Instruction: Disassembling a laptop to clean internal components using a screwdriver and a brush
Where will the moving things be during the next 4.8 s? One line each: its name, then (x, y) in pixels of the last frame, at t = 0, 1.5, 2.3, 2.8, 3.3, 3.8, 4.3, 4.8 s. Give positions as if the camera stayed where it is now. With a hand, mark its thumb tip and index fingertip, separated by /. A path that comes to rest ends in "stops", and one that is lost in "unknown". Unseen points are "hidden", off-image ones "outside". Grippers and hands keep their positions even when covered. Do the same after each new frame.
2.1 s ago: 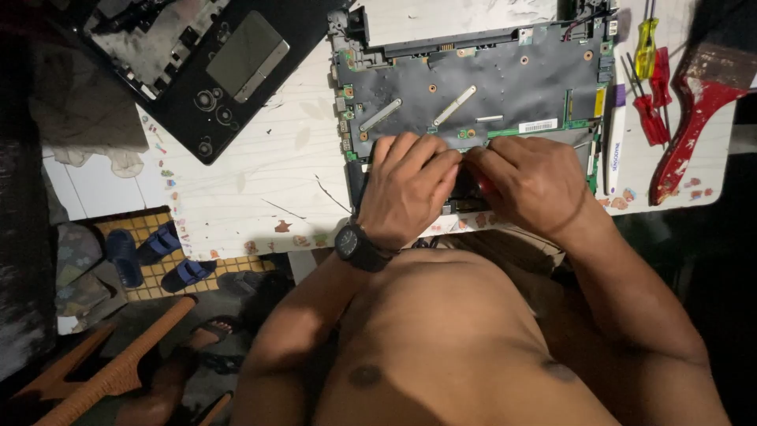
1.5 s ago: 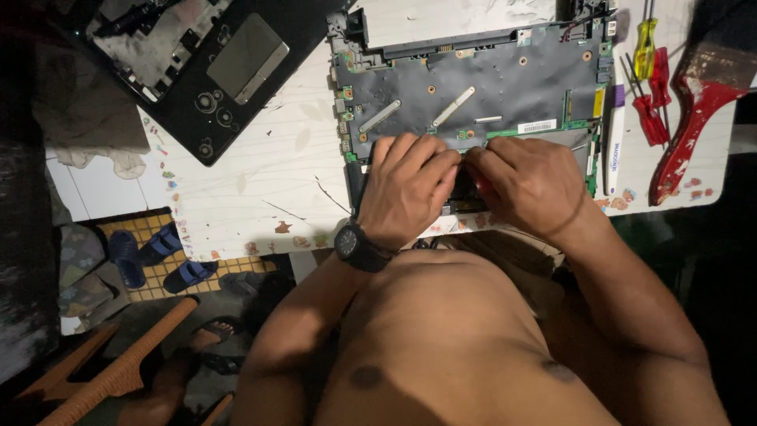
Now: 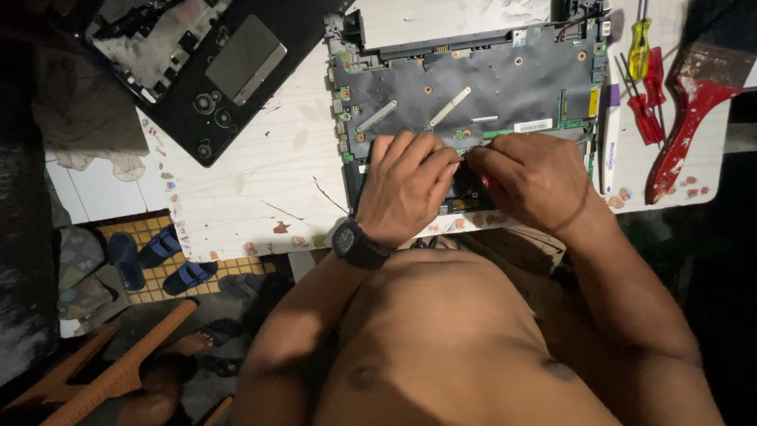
red-handled screwdriver with black cap: (484, 181) (476, 177) (479, 177) (475, 179) (473, 182) (471, 203) (469, 224) (467, 245)
left hand: (454, 165)/(453, 164) (452, 165)/(454, 160) (453, 165)/(455, 162) (451, 163)/(455, 160) (450, 164)/(456, 160) (452, 164)/(456, 164) (440, 159)/(449, 150) (390, 201)/(392, 179)
right hand: (482, 171)/(476, 158) (473, 168)/(477, 160) (473, 166)/(472, 154) (470, 160)/(480, 161) (467, 164)/(475, 160) (478, 187)/(474, 165) (459, 236)/(445, 200) (458, 231)/(446, 204)

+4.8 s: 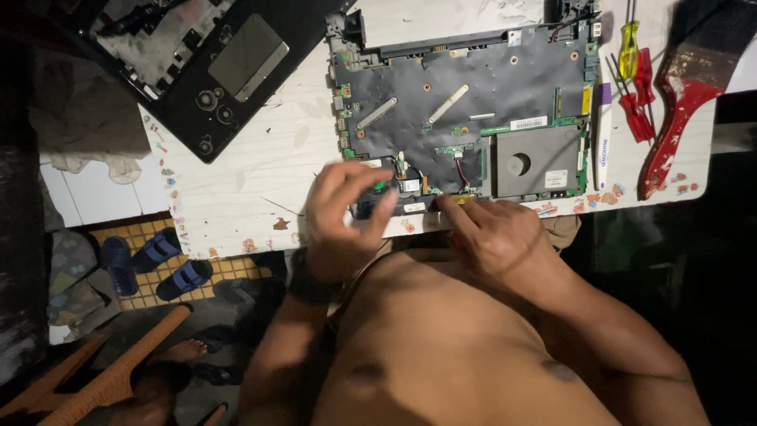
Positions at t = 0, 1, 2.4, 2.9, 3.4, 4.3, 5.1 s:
red-handled screwdriver with black cap: (464, 240) (489, 244) (490, 236) (504, 214) (531, 220) (544, 214) (542, 213)
left hand: (389, 195)/(390, 174) (377, 221)/(378, 206) (376, 220)/(378, 205) stops
right hand: (455, 227)/(443, 200) (493, 242)/(490, 244) (496, 228)/(492, 232) (520, 195)/(506, 213) (547, 204)/(529, 222) (562, 196)/(542, 210) (560, 197)/(544, 212)

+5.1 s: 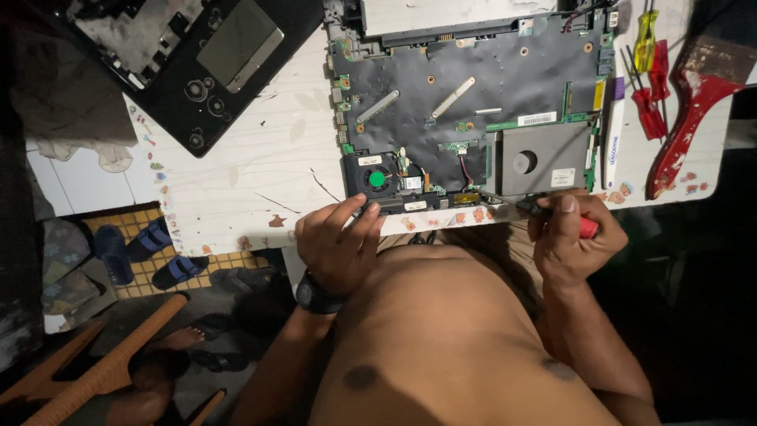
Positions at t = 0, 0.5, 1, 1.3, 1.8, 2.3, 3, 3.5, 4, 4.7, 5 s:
red-handled screwdriver with black cap: (549, 214) (552, 213) (571, 232) (553, 234) (550, 231) (534, 225) (526, 228) (523, 222) (583, 230) (617, 177) (612, 172)
left hand: (377, 214)/(376, 208) (377, 215)/(376, 209) (376, 214)/(375, 210) (377, 214)/(376, 210) (375, 213)/(375, 211) (376, 214)/(373, 214) (376, 214)/(372, 213) (376, 218)/(372, 214) (379, 222)/(366, 209) (347, 220)/(340, 193) (343, 220)/(343, 194)
right hand: (568, 199)/(551, 212) (576, 197)/(557, 213) (596, 218)/(572, 223) (569, 215)/(563, 244) (562, 213)/(563, 239) (512, 224)/(555, 209) (515, 228)/(532, 220) (508, 224)/(532, 220) (570, 216)/(566, 220) (603, 169)/(612, 145) (598, 165)/(605, 142)

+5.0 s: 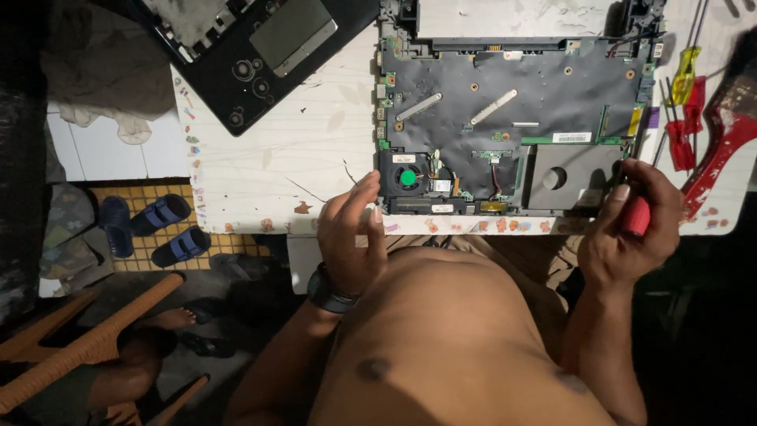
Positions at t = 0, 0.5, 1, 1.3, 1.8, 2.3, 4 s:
left hand: (374, 212)/(376, 187) (387, 216)/(384, 193) (394, 220)/(388, 198) (397, 224)/(384, 194) stops

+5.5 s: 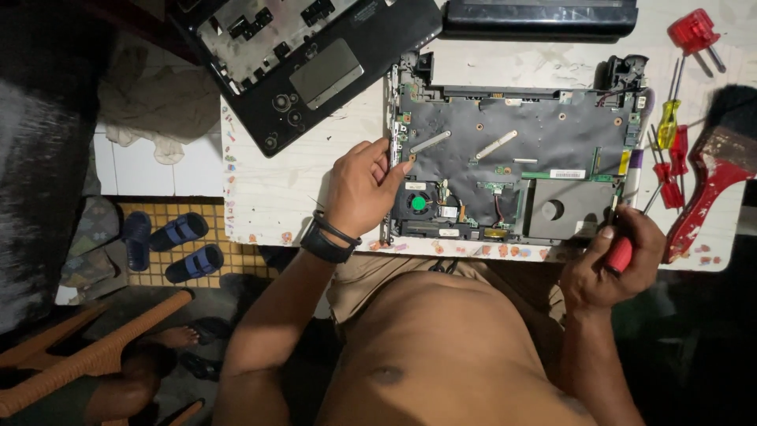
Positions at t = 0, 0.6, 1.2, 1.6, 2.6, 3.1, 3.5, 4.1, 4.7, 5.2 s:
red-handled screwdriver with black cap: (630, 234) (624, 229) (621, 228) (623, 227) (621, 228) stops
thin laptop side trim strip: (390, 154) (275, 89) (183, 43) (168, 47) (370, 145) (390, 157) (393, 159) (392, 161) (396, 152) (395, 144)
black laptop palmrest cover with touchpad: (300, 43) (300, 43) (302, 39) (289, 36) (285, 52) stops
left hand: (409, 163)/(384, 178) (281, 104)/(287, 98) (201, 29)/(200, 62) (181, 34)/(186, 49) (375, 148)/(373, 158) (402, 150)/(388, 137) (390, 160)/(386, 132) (394, 168)/(386, 138) (393, 161)/(384, 136) (396, 151)/(388, 128)
right hand: (616, 230)/(628, 211) (606, 228)/(620, 206) (606, 225)/(618, 206) stops

